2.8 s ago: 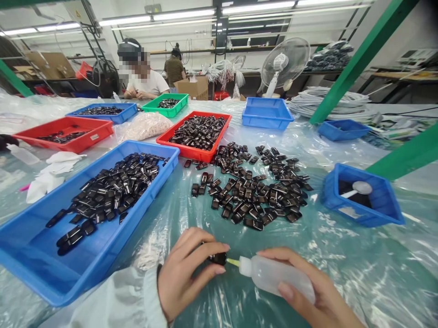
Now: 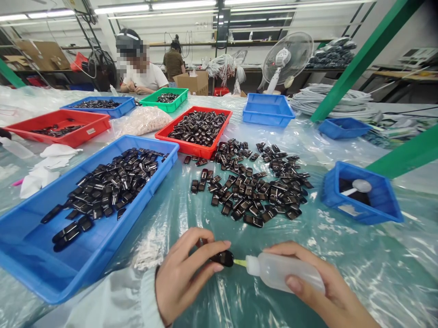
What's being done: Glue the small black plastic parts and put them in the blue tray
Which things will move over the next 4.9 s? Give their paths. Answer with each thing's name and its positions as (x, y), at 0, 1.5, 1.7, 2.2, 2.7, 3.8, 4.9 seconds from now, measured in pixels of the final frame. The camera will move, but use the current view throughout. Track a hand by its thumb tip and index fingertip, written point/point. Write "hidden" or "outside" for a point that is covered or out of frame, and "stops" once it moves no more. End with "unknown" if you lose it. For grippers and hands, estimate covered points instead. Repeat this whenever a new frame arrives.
translucent glue bottle with yellow nozzle: (285, 272) (284, 230) (284, 230) (284, 230) (284, 230) (284, 228) (281, 234)
small black plastic part: (223, 258) (192, 220) (195, 223) (210, 242) (214, 251) hidden hidden
small black plastic part: hidden hidden hidden hidden hidden (195, 190) (203, 223)
left hand: (217, 261)/(230, 244) (196, 222)/(199, 215) (197, 226)/(201, 218) (208, 246)/(218, 235) (214, 258)/(225, 243) (200, 190)/(198, 186) (209, 223)/(208, 221)
right hand: (277, 267)/(265, 258) (218, 237)/(211, 228) (213, 222)/(205, 227) (224, 240)/(223, 247) (220, 246)/(224, 246) (277, 230)/(275, 219) (275, 239)/(272, 220)

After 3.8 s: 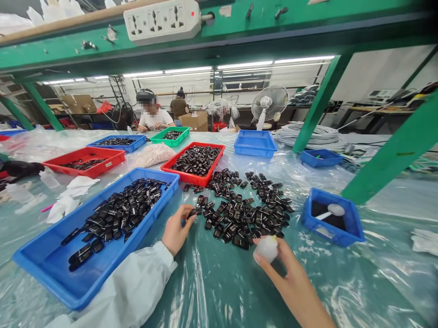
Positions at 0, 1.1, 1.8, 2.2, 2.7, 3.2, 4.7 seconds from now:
translucent glue bottle with yellow nozzle: (267, 250) (264, 255) (261, 292) (260, 292) (263, 285) (263, 284) (260, 279)
small black plastic part: (192, 214) (197, 244) (203, 252) (205, 257) (209, 267) (211, 274) (211, 264)
left hand: (195, 214)/(194, 211) (202, 243)/(202, 243) (210, 254)/(209, 247) (211, 261)/(211, 252) (216, 276)/(215, 263) (217, 280)/(216, 269) (208, 260)/(216, 262)
right hand: (257, 249)/(258, 241) (256, 258)/(257, 242) (252, 292)/(244, 269) (251, 295)/(243, 267) (259, 281)/(253, 271) (259, 276)/(252, 275) (256, 275)/(253, 269)

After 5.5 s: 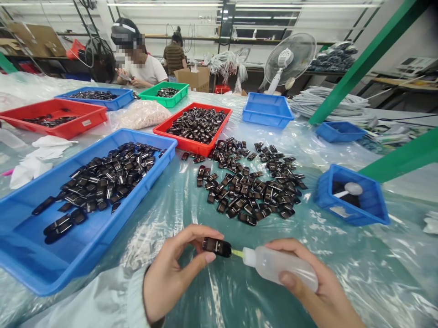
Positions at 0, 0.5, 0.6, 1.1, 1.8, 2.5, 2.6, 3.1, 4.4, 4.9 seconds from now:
translucent glue bottle with yellow nozzle: (281, 268) (283, 269) (283, 269) (284, 266) (283, 228) stops
small black plastic part: (217, 247) (219, 251) (219, 251) (216, 250) (188, 214) (192, 222) (196, 226) (204, 238) (209, 255) (209, 261)
left hand: (215, 248)/(221, 237) (215, 252)/(223, 241) (215, 252)/(223, 241) (213, 252)/(224, 238) (194, 217)/(194, 205) (194, 223)/(201, 213) (197, 227)/(205, 217) (202, 239)/(214, 230) (205, 255)/(219, 249) (201, 269)/(217, 261)
right hand: (278, 262)/(266, 252) (280, 261)/(267, 254) (279, 264)/(266, 254) (282, 257)/(270, 251) (305, 242)/(324, 230) (215, 226)/(213, 231) (214, 229)/(217, 234) (220, 239)/(225, 244) (220, 259)/(222, 256) (216, 266)/(207, 267)

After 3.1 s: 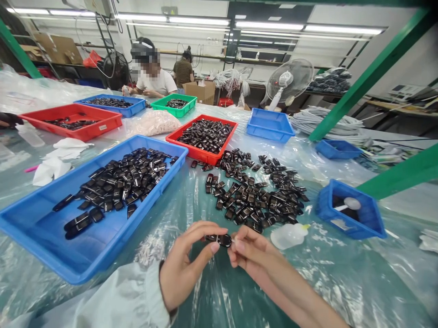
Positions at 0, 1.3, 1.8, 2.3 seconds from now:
small black plastic part: (219, 240) (226, 255) (227, 259) hidden
left hand: (218, 241)/(228, 232) (221, 255)/(235, 249) (222, 264)/(237, 257) (197, 208)/(203, 191)
right hand: (235, 240)/(239, 246) (237, 258)/(236, 256) (233, 264)/(223, 266) unknown

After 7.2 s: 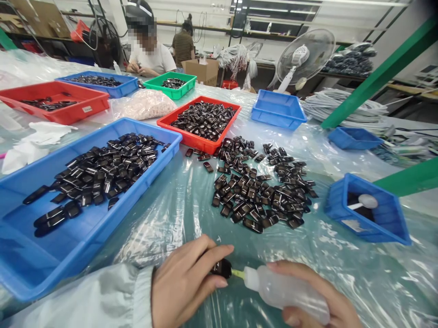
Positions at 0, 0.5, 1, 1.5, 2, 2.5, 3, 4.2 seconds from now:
translucent glue bottle with yellow nozzle: hidden hidden hidden (293, 243) (293, 243) (293, 243) (293, 243) (274, 231)
small black plastic part: (221, 268) (222, 268) (213, 246) (200, 225) (209, 240) (216, 255) (218, 259) hidden
left hand: (225, 278)/(233, 250) (223, 278)/(234, 250) (214, 252)/(224, 233) (201, 227)/(210, 219) (208, 242)/(223, 230) (216, 259)/(230, 246) (218, 265)/(233, 252) (203, 155)/(201, 148)

